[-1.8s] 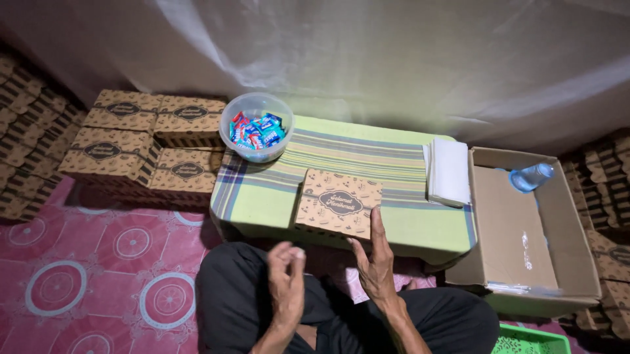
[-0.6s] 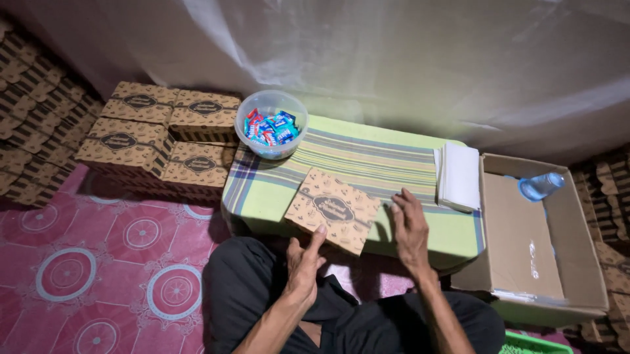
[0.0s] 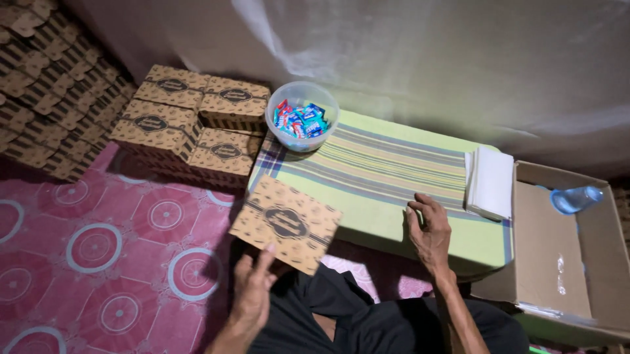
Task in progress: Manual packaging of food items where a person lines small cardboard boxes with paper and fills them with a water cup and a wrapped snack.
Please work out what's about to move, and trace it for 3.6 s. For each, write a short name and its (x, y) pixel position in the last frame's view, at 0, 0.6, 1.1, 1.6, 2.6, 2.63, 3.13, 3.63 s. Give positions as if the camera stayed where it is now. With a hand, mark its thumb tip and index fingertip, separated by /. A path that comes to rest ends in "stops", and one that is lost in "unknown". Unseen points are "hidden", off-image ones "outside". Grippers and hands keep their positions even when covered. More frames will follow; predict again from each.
printed brown cardboard snack box: (285, 224) (190, 151) (213, 149) (214, 146) (215, 141) stops
left hand: (270, 252)/(273, 247) (182, 171)/(181, 185) (207, 160)/(203, 180) (206, 156)/(207, 178) (209, 147)/(216, 172) (208, 148)/(216, 172) (231, 165)/(236, 169) (367, 185)/(365, 175)

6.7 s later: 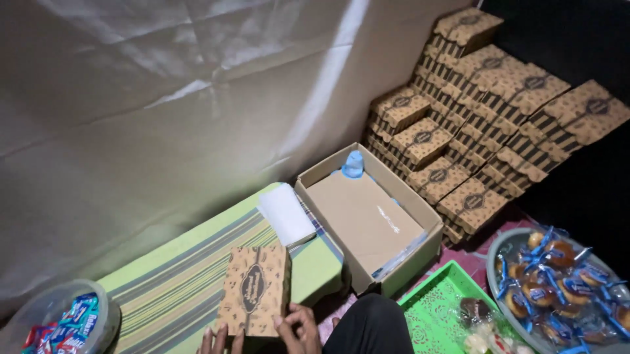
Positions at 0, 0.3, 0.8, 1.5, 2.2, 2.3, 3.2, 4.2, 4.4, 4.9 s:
printed brown cardboard snack box: (255, 289) (242, 292) (242, 294) (235, 293) (193, 294) (193, 292) (165, 293) (163, 299) stops
white paper liner sheet: (287, 214) (287, 214) (287, 214) (287, 214) (287, 214) (287, 214) (287, 214) (274, 206) (283, 194) (277, 223)
left hand: (241, 334)/(240, 328) (249, 346)/(235, 321) (250, 348)/(235, 322) (232, 337)/(214, 314) (145, 327)/(133, 321) (149, 332)/(130, 325) (126, 330)/(133, 310) (124, 335)/(133, 317) (124, 337)/(132, 318) outside/(112, 337)
right hand: (277, 324)/(286, 329) outside/(265, 353) (286, 276)/(279, 252) (286, 281)/(282, 246) (278, 293)/(269, 262) (276, 298)/(267, 269) (271, 231)/(278, 219) (277, 225)/(277, 217) (290, 213)/(291, 214) (308, 228)/(307, 228)

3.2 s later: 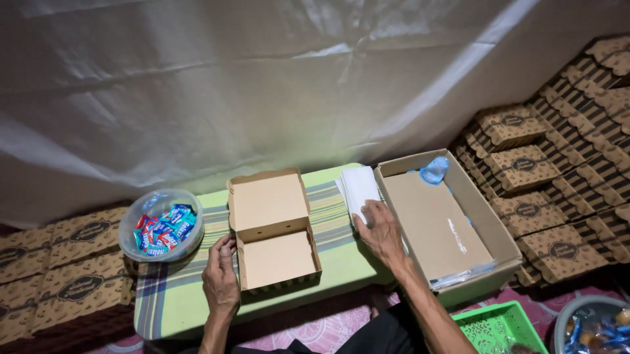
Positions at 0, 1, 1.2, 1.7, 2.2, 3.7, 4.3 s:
white paper liner sheet: (361, 191) (362, 198) (376, 190) (375, 213) (344, 269) (300, 295) (297, 300)
left hand: (224, 249)/(228, 236) (221, 253)/(228, 242) (221, 254)/(227, 243) (208, 263)/(213, 250) (272, 288)/(296, 286) (278, 319)/(287, 308) (280, 318)/(291, 313)
right hand: (356, 219)/(364, 210) (364, 216)/(365, 209) (381, 209)/(381, 210) (413, 228)/(412, 228) (407, 265)/(396, 258) (349, 290)/(336, 284) (340, 300)/(337, 284)

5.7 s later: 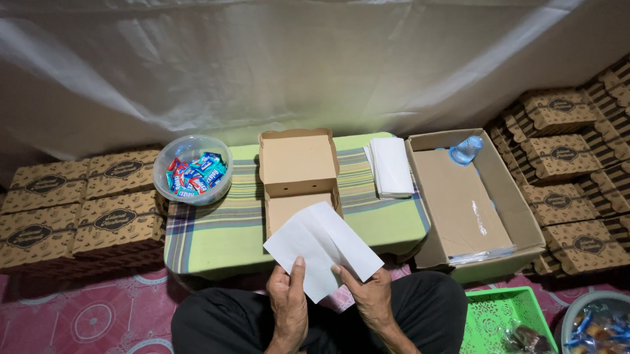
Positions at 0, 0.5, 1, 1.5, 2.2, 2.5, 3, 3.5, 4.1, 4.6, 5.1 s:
white paper liner sheet: (322, 250) (348, 230) (319, 278) (312, 261) (321, 266) (314, 252) (307, 193) (309, 197) stops
left hand: (300, 264)/(308, 262) (282, 264)/(305, 256) (290, 259)/(308, 262) (280, 257)/(295, 241) (293, 268)/(299, 258) (285, 252)/(287, 242) (283, 192)/(276, 195) (281, 192)/(282, 191) (282, 192)/(274, 196) stops
right hand: (337, 274)/(342, 263) (361, 259)/(360, 247) (346, 288)/(336, 277) (374, 275)/(379, 237) (341, 269)/(339, 266) (337, 253)/(337, 238) (330, 191)/(335, 191) (328, 195)/(336, 195) stops

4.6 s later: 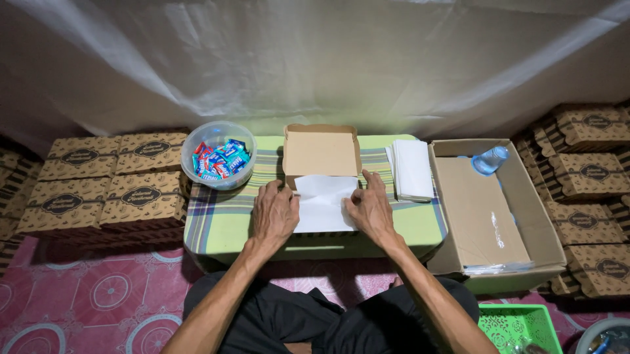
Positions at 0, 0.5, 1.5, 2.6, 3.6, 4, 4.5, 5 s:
left hand: (296, 199)/(290, 200) (296, 195)/(289, 200) (326, 206)/(326, 201) (311, 244)/(314, 241) (339, 203)/(346, 200) (311, 193)/(321, 192) (280, 197)/(278, 187) (277, 203)/(276, 197)
right hand: (345, 202)/(352, 204) (347, 200)/(350, 201) (344, 207)/(350, 204) (345, 237)/(333, 235) (342, 246)/(332, 240) (331, 260)/(316, 238) (324, 255)/(312, 239) (322, 254)/(309, 239)

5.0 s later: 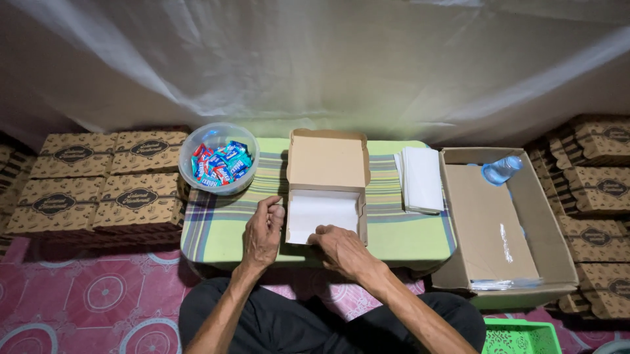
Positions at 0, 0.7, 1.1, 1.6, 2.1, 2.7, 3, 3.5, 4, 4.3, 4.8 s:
sealed water cup with blue lid: (500, 170) (500, 170) (500, 170) (500, 170) (500, 170) (500, 170) (500, 170) (501, 160) (512, 174) (516, 190) (439, 248)
right hand: (325, 261)/(313, 245) (312, 245)/(323, 227) (307, 256)/(321, 223) (311, 255)/(318, 227) (317, 257)/(318, 218) (459, 210)/(465, 193) (506, 185)/(515, 176) (498, 160)/(512, 147) (516, 173)/(530, 165) (545, 201)/(531, 191) (435, 242)/(445, 213)

